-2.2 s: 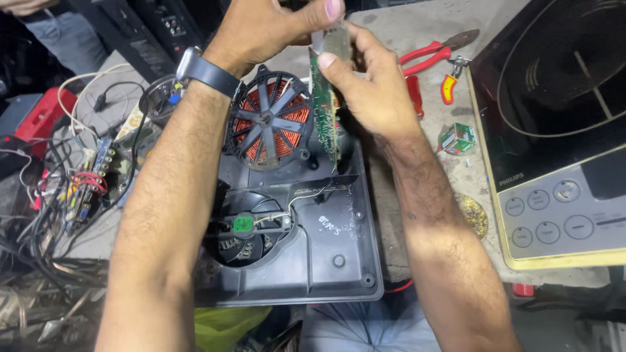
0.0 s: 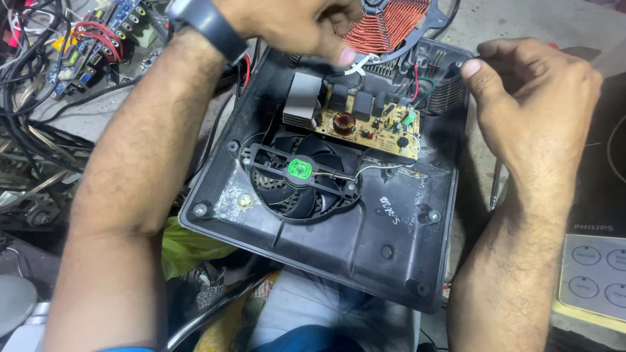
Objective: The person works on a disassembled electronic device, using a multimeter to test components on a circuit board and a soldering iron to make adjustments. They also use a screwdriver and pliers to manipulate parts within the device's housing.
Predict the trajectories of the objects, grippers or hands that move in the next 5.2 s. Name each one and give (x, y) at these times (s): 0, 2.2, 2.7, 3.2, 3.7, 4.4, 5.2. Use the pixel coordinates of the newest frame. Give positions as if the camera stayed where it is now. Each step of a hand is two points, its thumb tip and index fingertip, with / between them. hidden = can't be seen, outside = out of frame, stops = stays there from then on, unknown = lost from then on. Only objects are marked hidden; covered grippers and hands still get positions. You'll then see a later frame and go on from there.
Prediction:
circuit board with heat sink: (352, 119) hidden (358, 95) (365, 95) (359, 88) (352, 88) (351, 85)
copper induction coil: (383, 15) hidden hidden outside stops
red and grey multimeter probe: hidden (528, 200) (542, 197) (454, 90) (371, 101) (356, 95) (349, 108)
right hand: (473, 69)/(485, 49) outside (526, 186)/(566, 162) (465, 116)/(475, 70) (363, 99)/(383, 87) (347, 91)/(366, 83) (344, 99)/(361, 90)

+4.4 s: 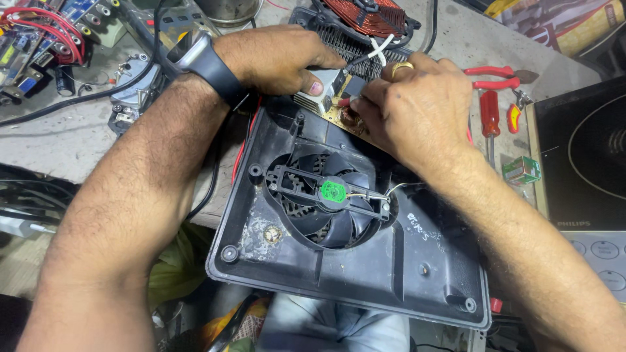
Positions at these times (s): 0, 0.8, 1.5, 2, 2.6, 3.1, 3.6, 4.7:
circuit board with heat sink: (350, 104) (348, 101) (363, 104) stops
red and grey multimeter probe: (364, 110) (359, 123) (368, 142) (352, 136) stops
left hand: (321, 94)/(349, 69) (321, 97)/(349, 72) (318, 116)/(331, 83) (319, 112)/(325, 80) (315, 111)/(326, 80) (319, 110)/(323, 77) (319, 108)/(315, 80) (317, 108)/(326, 78)
right hand: (356, 107)/(375, 99) (356, 114)/(371, 105) (361, 145)/(380, 140) (348, 140)/(360, 134) (350, 140)/(363, 132) (346, 142)/(359, 137) (347, 139)/(357, 131) (346, 141)/(357, 126)

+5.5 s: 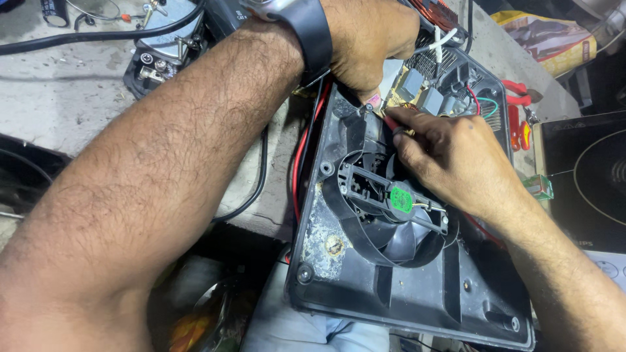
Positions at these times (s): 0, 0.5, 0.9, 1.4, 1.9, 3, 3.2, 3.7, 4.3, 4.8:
circuit board with heat sink: (416, 97) (413, 96) (410, 96) (408, 95) (408, 97) (407, 105) (408, 106) (420, 107) stops
red and grey multimeter probe: (405, 136) (402, 135) (400, 134) (397, 133) (400, 136) (396, 144) (410, 145) (417, 158) (406, 151) (407, 149)

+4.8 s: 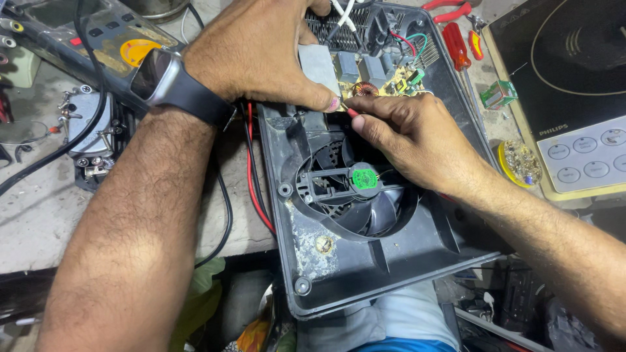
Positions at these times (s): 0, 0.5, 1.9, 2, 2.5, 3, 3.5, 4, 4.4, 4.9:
left hand: (324, 103)/(321, 10) (325, 105)/(321, 9) (320, 108)/(320, 10) (318, 108)/(312, 22) (317, 106)/(303, 41) (314, 110)/(299, 46) stops
right hand: (358, 122)/(348, 99) (359, 126)/(349, 105) (348, 124)/(335, 110) (349, 127)/(335, 112) (349, 125)/(336, 112) (348, 124)/(331, 114) (348, 122)/(333, 111) (348, 125)/(333, 112) stops

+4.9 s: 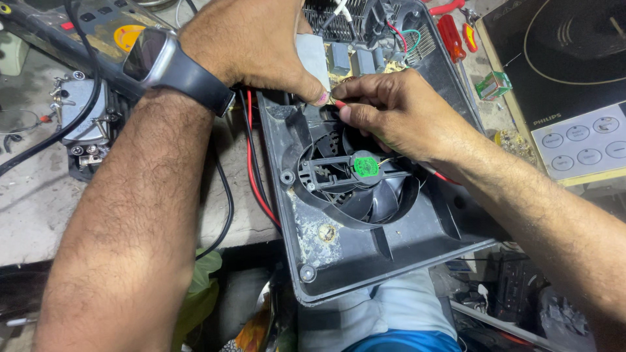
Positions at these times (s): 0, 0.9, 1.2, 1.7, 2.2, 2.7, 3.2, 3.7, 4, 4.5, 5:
circuit board with heat sink: (353, 68) (353, 70) (354, 69) (353, 70) (352, 63) (353, 61) (354, 62) (352, 74) (348, 72) (338, 71) (341, 70)
red and grey multimeter probe: (359, 116) (360, 116) (361, 116) (361, 116) (386, 121) (379, 122) (367, 113) (392, 89) (417, 106) (355, 98) (345, 104)
left hand: (313, 99)/(296, 38) (314, 99)/(296, 31) (315, 100)/(295, 31) (313, 99)/(296, 35) (316, 94)/(293, 28) (320, 87)/(299, 23) (319, 90)/(300, 36) (303, 93)/(297, 24) (299, 93)/outside (291, 98)/outside (294, 97)/outside
right hand: (343, 115)/(329, 103) (347, 112)/(329, 101) (348, 112)/(330, 102) (343, 114)/(328, 105) (348, 98)/(338, 100) (348, 96)/(336, 97) (349, 98)/(336, 90) (378, 79)/(365, 64) (403, 106)/(392, 76) (346, 98)/(341, 88) (337, 109)/(332, 100)

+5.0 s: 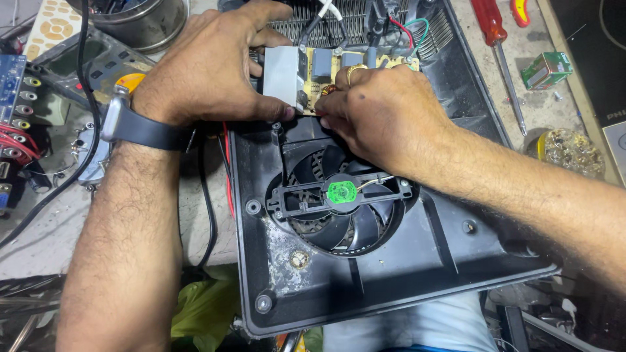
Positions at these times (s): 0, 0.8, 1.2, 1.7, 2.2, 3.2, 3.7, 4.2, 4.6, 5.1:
red and grey multimeter probe: (336, 117) (334, 114) (333, 113) (334, 106) (325, 92) (307, 63) (305, 93) (371, 37) (375, 63) hidden
left hand: (283, 115)/(286, 9) (285, 115)/(287, 5) (285, 113)/outside (283, 113)/outside (286, 113)/outside (282, 120)/outside (281, 119)/outside (280, 120)/(291, 23) (285, 125)/(309, 58) (291, 133)/(309, 84)
right hand: (327, 124)/(323, 114) (326, 125)/(319, 105) (322, 121)/(316, 102) (320, 115)/(318, 96) (330, 103)/(323, 85) (313, 77)/(308, 21) (304, 92)/(310, 72) (351, 46)/(375, 14) (356, 64)/(366, 38) outside

